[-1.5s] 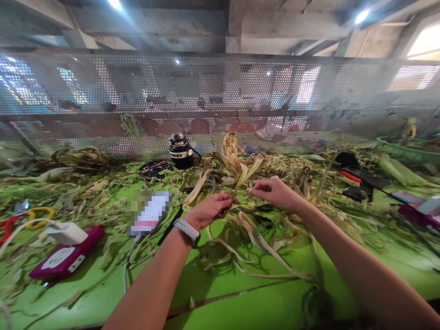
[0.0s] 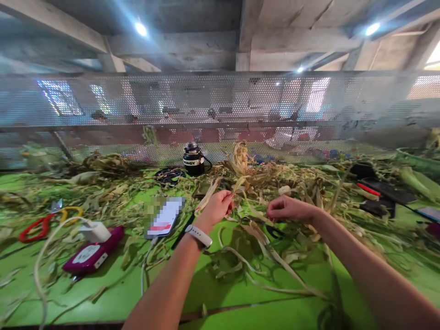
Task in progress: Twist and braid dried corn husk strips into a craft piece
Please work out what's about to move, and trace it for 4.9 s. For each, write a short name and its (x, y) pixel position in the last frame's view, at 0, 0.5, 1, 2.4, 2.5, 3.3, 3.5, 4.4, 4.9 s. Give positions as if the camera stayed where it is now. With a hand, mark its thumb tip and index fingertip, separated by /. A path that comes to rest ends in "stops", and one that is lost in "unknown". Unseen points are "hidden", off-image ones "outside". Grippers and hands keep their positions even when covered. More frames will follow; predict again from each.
twisted corn husk strips: (237, 190) (242, 188) (244, 193) (246, 186) (220, 177) (231, 188) (230, 188) (248, 198) (247, 198)
left hand: (236, 196)/(233, 202) (243, 200)/(240, 204) (237, 200)/(239, 208) (237, 190)/(239, 192) (222, 185)/(222, 189) (226, 197)/(227, 200) (226, 198)/(228, 200) (246, 204)/(249, 204) (246, 205)/(247, 203)
right hand: (266, 216)/(272, 221) (247, 212)/(241, 197) (249, 208)/(248, 215) (252, 202)/(252, 209) (248, 210)/(250, 216) (248, 211)/(249, 224) (246, 214)/(251, 226) (241, 214)/(241, 218) (244, 212)/(252, 222)

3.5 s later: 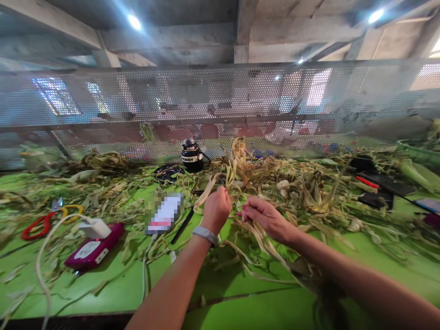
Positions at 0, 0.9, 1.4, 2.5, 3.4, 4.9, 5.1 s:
twisted corn husk strips: (228, 183) (246, 193) (245, 193) (244, 192) (251, 208) (266, 232) (262, 230)
left hand: (224, 193)/(226, 196) (244, 199)/(248, 198) (244, 199)/(245, 198) (244, 197)/(245, 197) (251, 207)/(252, 208) (271, 230)/(269, 232) (264, 223)/(259, 222)
right hand: (243, 208)/(248, 220) (239, 209)/(239, 212) (242, 206)/(250, 216) (246, 201)/(249, 209) (253, 200)/(258, 206) (252, 196)/(264, 206) (252, 196)/(264, 206)

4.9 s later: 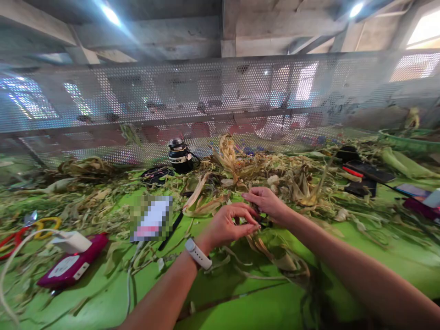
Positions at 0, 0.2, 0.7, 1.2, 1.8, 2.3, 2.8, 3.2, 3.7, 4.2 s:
twisted corn husk strips: (256, 229) (252, 228) (244, 220) (249, 224) (248, 223) (245, 219) (244, 219) (244, 219) (241, 213) (240, 211)
left hand: (260, 228)/(258, 230) (253, 220)/(249, 220) (246, 213)/(242, 213) (249, 219)/(249, 217) (247, 220)/(245, 217) (241, 215)/(240, 212) (245, 218)/(242, 211) (245, 217)/(237, 209) (242, 209)/(244, 205) (240, 206)/(243, 202)
right hand: (241, 194)/(253, 203) (241, 194)/(254, 203) (244, 200)/(256, 205) (242, 197)/(253, 203) (245, 208)/(244, 206) (253, 208)/(248, 206) (254, 219)/(246, 215) (251, 220)/(247, 217) (248, 212)/(245, 214) (244, 210)/(238, 208)

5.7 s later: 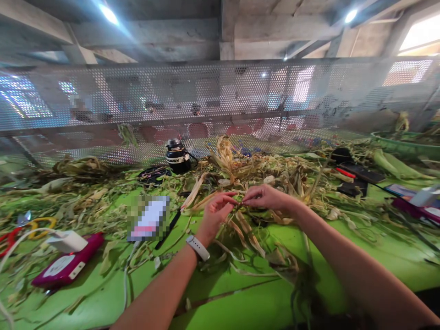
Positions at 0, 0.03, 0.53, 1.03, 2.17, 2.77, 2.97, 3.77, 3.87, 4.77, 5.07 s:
twisted corn husk strips: (236, 208) (236, 208) (224, 203) (234, 196) (236, 204) (236, 204) (232, 203) (235, 205) (238, 206) (235, 202) (235, 203)
left hand: (233, 205)/(237, 206) (233, 205)/(236, 206) (222, 201)/(218, 204) (230, 200)/(230, 192) (237, 203)/(231, 208) (238, 202)/(232, 206) (234, 196)/(226, 203) (231, 200)/(232, 206) (233, 201)/(237, 207) (232, 198)/(234, 195) (230, 197)/(233, 196)
right hand: (244, 205)/(242, 206) (245, 203)/(243, 204) (250, 198)/(249, 201) (247, 189)/(250, 193) (240, 199)/(245, 203) (240, 192)/(243, 196) (238, 193)/(240, 198) (243, 191)/(244, 197) (241, 192)/(244, 198) (238, 209)/(238, 214) (238, 209)/(239, 215)

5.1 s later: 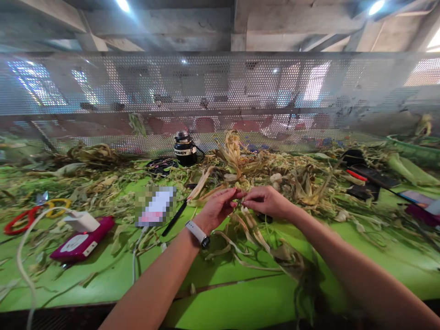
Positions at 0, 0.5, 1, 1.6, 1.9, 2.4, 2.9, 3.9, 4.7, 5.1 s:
twisted corn husk strips: (241, 198) (243, 200) (235, 192) (229, 185) (222, 187) (228, 194) (239, 195) (216, 183) (217, 187) (217, 191)
left hand: (237, 191)/(239, 191) (242, 195)/(241, 195) (232, 185)/(235, 191) (221, 184)/(219, 189) (218, 179)/(216, 178) (221, 181)/(218, 180) (238, 193)/(234, 195) (208, 170)/(205, 172) (217, 177)/(214, 175) (220, 180)/(217, 177)
right hand: (244, 204)/(245, 210) (244, 203)/(245, 209) (247, 198)/(252, 203) (250, 189)/(256, 190) (243, 209)/(251, 216) (248, 189)/(248, 200) (252, 186)/(261, 196) (238, 162)/(240, 166) (261, 212)/(261, 210) (269, 208)/(266, 208)

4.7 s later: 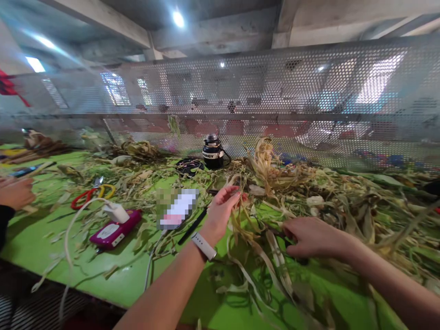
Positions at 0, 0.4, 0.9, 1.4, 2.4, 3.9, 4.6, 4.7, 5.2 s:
twisted corn husk strips: (241, 205) (241, 209) (242, 208) (237, 202) (245, 210) (248, 206) (250, 200) stops
black scissors: (292, 244) (296, 243) (288, 240) (314, 232) (300, 210) (284, 210) (278, 207) (278, 208) (274, 216)
left hand: (243, 194)/(239, 190) (246, 197)/(242, 192) (243, 196)/(246, 195) (234, 189)/(238, 187) (243, 196)/(246, 200) (245, 200)/(247, 193) (249, 201)/(247, 195) stops
right hand: (293, 247)/(292, 243) (304, 246)/(300, 244) (300, 248)/(298, 246) (320, 241)/(322, 236) (293, 220)/(290, 220) (283, 217)/(278, 216) (279, 218)/(275, 216) (279, 218)/(275, 216) (285, 225)/(279, 219)

